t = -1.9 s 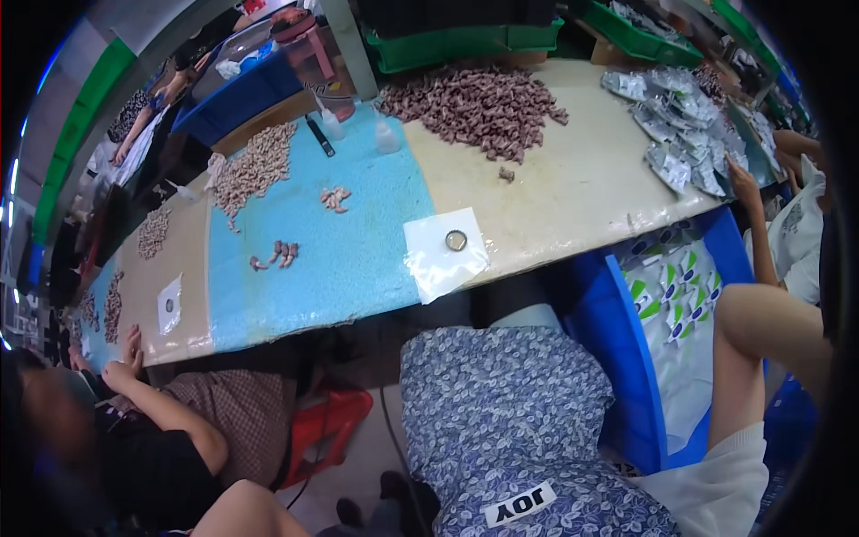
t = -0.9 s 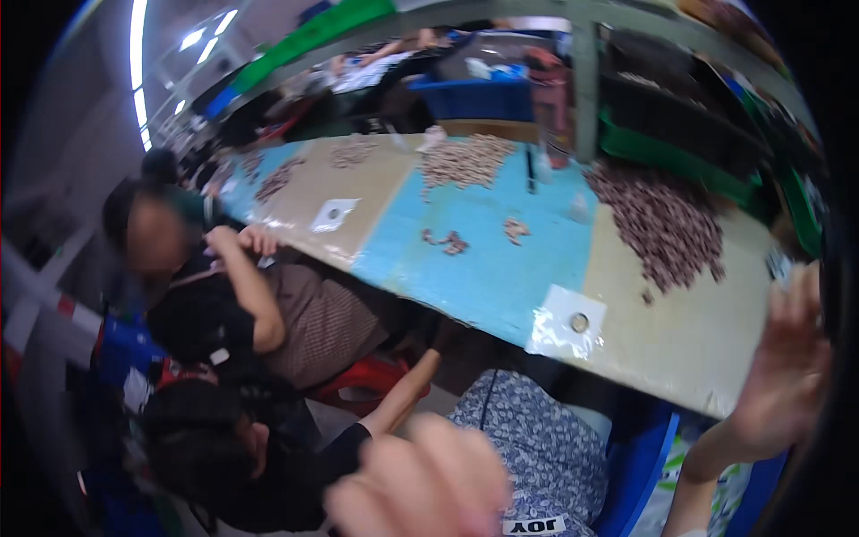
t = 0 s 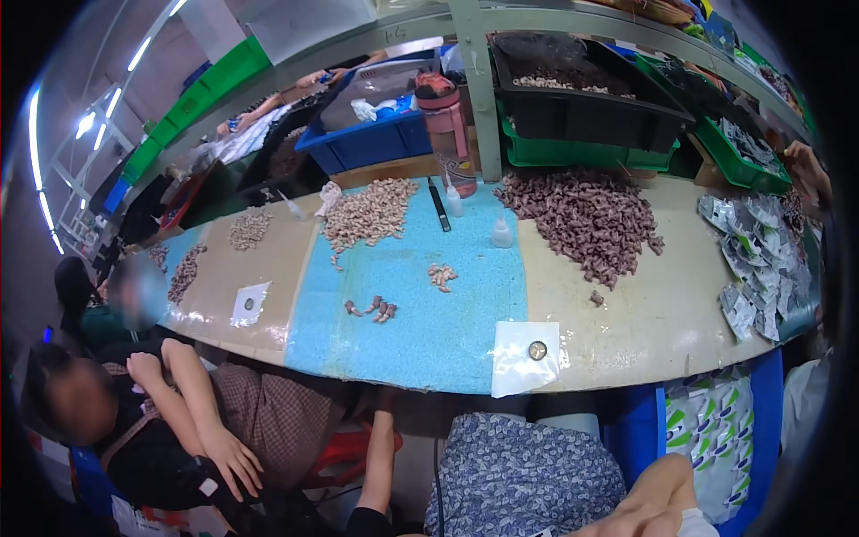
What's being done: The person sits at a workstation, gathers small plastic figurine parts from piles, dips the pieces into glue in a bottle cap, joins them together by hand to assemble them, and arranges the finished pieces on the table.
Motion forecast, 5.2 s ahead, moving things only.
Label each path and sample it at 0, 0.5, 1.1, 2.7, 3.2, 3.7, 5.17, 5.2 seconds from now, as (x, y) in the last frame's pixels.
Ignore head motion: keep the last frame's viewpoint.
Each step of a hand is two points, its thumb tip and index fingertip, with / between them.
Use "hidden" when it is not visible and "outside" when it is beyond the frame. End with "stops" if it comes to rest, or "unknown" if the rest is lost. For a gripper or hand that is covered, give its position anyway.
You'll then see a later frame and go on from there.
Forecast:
left hand: outside (452, 412)/(458, 435) (438, 351)/(437, 346) unknown
right hand: outside outside (595, 304)/(605, 301) unknown

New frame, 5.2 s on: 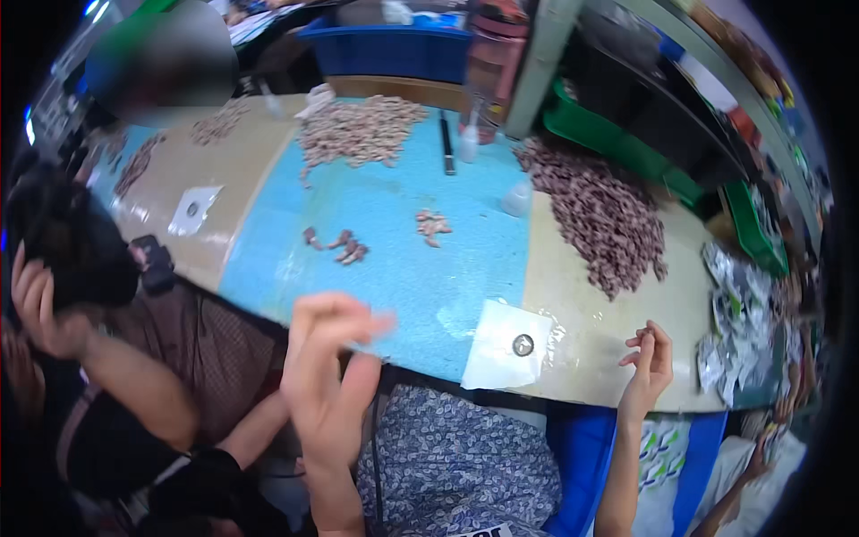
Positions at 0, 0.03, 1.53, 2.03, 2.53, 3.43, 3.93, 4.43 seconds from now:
pale pink figurine limb: hidden hidden (502, 357) hidden hidden (484, 360) stops
left hand: (373, 350)/(377, 337) (389, 320)/(392, 303) (491, 364)/(496, 354) (498, 354)/(498, 338) (449, 323)/(443, 306) (475, 365)/(479, 354) stops
right hand: (649, 334)/(646, 319) (651, 341)/(648, 326) (543, 368)/(551, 362) (584, 356)/(593, 357) (580, 327)/(586, 325) (532, 370)/(540, 363) stops

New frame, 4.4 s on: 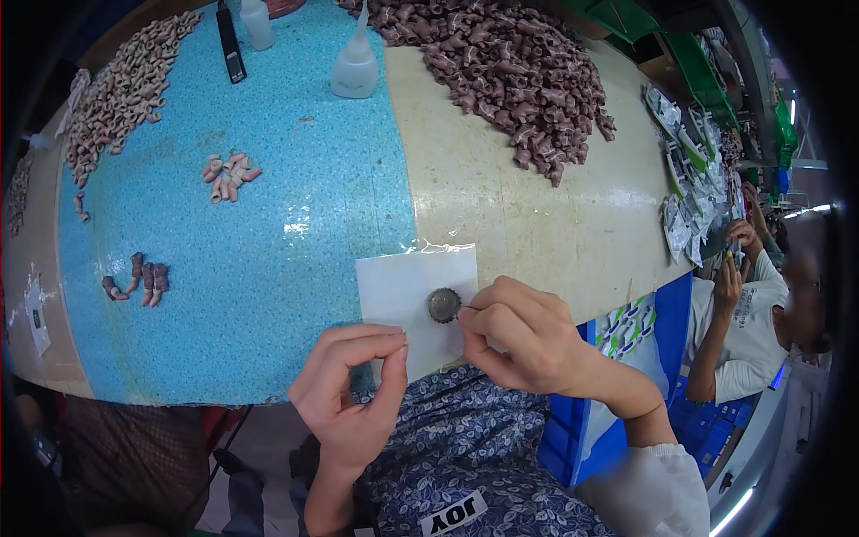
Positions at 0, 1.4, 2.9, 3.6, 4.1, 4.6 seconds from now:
mauve figurine torso: (460, 313) (458, 347) (424, 365) (127, 272) (137, 296) (137, 296)
pale pink figurine limb: (405, 341) (442, 357) (381, 395) (199, 348) (136, 319) (136, 319)
left hand: (397, 348)/(393, 340) (424, 362)/(410, 349) (358, 362)/(345, 362) (159, 281)/(144, 253) (266, 187)/(263, 157) (276, 235)/(279, 210)
right hand: (469, 328)/(477, 323) (471, 352)/(485, 339) (456, 364)/(462, 329) (543, 183)/(545, 194) (441, 77)/(444, 64) (470, 139)/(470, 116)

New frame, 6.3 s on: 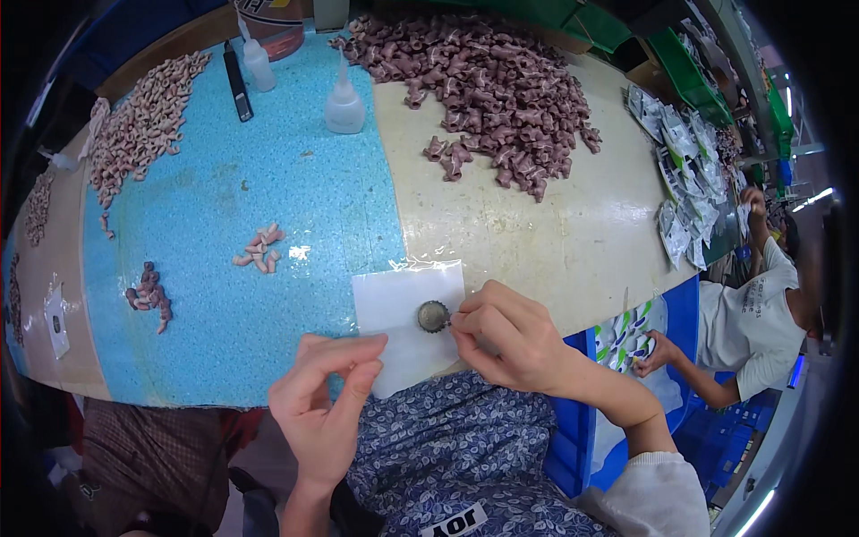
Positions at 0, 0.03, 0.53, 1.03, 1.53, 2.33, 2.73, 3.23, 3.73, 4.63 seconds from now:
mauve figurine torso: (451, 322) (449, 324) (445, 320) (457, 327) (468, 338) (443, 359) (452, 364) (360, 345) (289, 330) (183, 297)
pale pink figurine limb: hidden hidden (383, 358) (408, 347) (430, 344) (429, 360) (437, 369) (340, 352) (277, 341) (181, 318)
mauve figurine torso: hidden hidden hidden hidden hidden hidden hidden hidden (473, 197) (453, 324)
left hand: (374, 364)/(371, 339) (373, 362)/(368, 339) (385, 368)/(369, 355) (402, 358)/(398, 336) (422, 355)/(415, 338) (425, 366)/(415, 357) (432, 372)/(423, 366) (327, 358)/(316, 352) (220, 295)/(205, 282) (368, 351)/(371, 336)
right hand: (461, 330)/(466, 327) (461, 329)/(465, 327) (458, 336)/(461, 328) (472, 335)/(478, 328) (476, 345)/(487, 332) (452, 361)/(471, 362) (443, 370)/(461, 356) (439, 312)/(457, 272) (470, 202)/(479, 185) (462, 332)/(468, 327)

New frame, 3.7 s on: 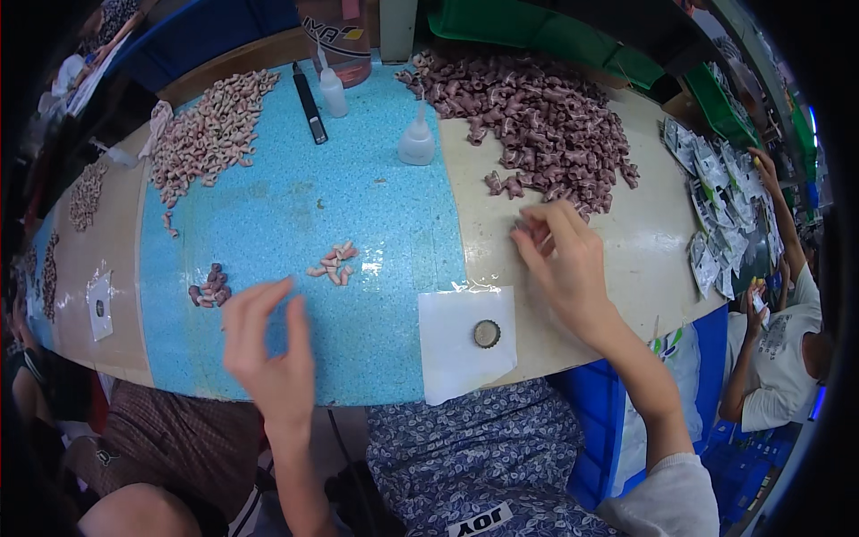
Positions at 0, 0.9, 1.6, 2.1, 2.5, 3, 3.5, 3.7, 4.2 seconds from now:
mauve figurine torso: (362, 335) (259, 296) stops
pale pink figurine limb: (355, 344) (261, 314) stops
mauve figurine torso: (525, 228) (502, 341) (502, 339) (516, 354) (499, 360) (491, 373) (305, 311) (279, 295) hidden
pale pink figurine limb: hidden (436, 362) (461, 357) (485, 356) (486, 359) (481, 374) (293, 321) (272, 308) (276, 311)
mauve figurine torso: (494, 183) (494, 183) (494, 183) (494, 183) (494, 183) (494, 183) (494, 183) (491, 179) (540, 306)
left hand: (290, 299)/(278, 285) (425, 360)/(429, 347) (452, 367)/(451, 351) (471, 364)/(467, 349) (473, 370)/(468, 355) (473, 379)/(467, 374) (286, 334)/(283, 325) (264, 318)/(257, 305) (342, 247)/(345, 231)
right hand: (522, 233)/(531, 218) (508, 349)/(515, 344) (508, 353)/(512, 346) (519, 355)/(531, 348) (508, 367)/(521, 360) (499, 377)/(509, 375) (515, 190)/(517, 172) (493, 189)/(493, 173) (548, 313)/(550, 293)

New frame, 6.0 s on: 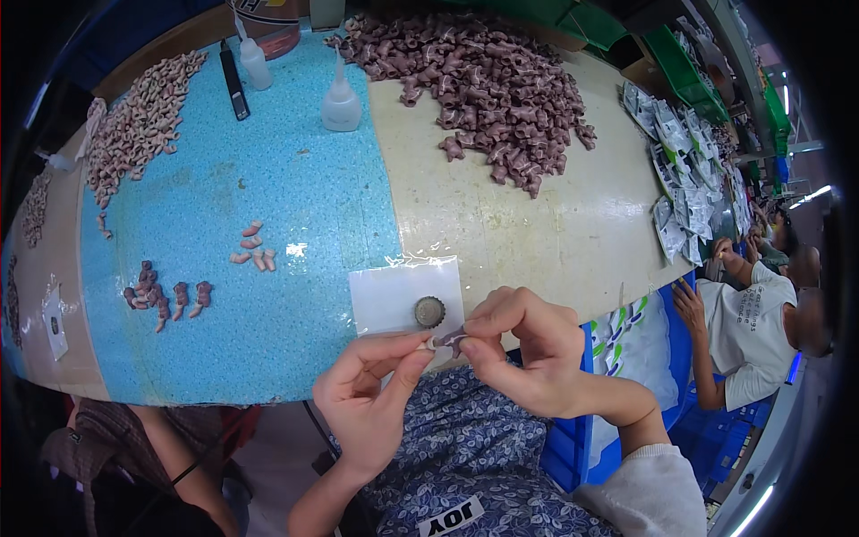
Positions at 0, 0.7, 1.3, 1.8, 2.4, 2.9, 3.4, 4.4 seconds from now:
mauve figurine torso: (450, 340) (432, 357) (210, 298) hidden hidden hidden hidden hidden
pale pink figurine limb: (427, 345) (417, 358) (200, 311) hidden hidden hidden hidden hidden
mauve figurine torso: (451, 148) (451, 148) (446, 150) (490, 209) (467, 311) (443, 317) (443, 318) (441, 357)
pale pink figurine limb: hidden hidden hidden hidden hidden (382, 350) (407, 343) (427, 357)
left hand: (423, 354)/(413, 336) (415, 369)/(404, 366) (203, 324)/(194, 310) (250, 227)/(247, 213) (269, 239)/(262, 215) (380, 359)/(377, 344) (399, 354)/(397, 343) (424, 360)/(415, 357)
right hand: (461, 344)/(473, 332) (438, 366)/(452, 361) (450, 160)/(453, 146) (485, 219)/(479, 197) (475, 316)/(480, 304) (455, 334)/(459, 326) (456, 338)/(460, 328) (450, 362)/(463, 358)

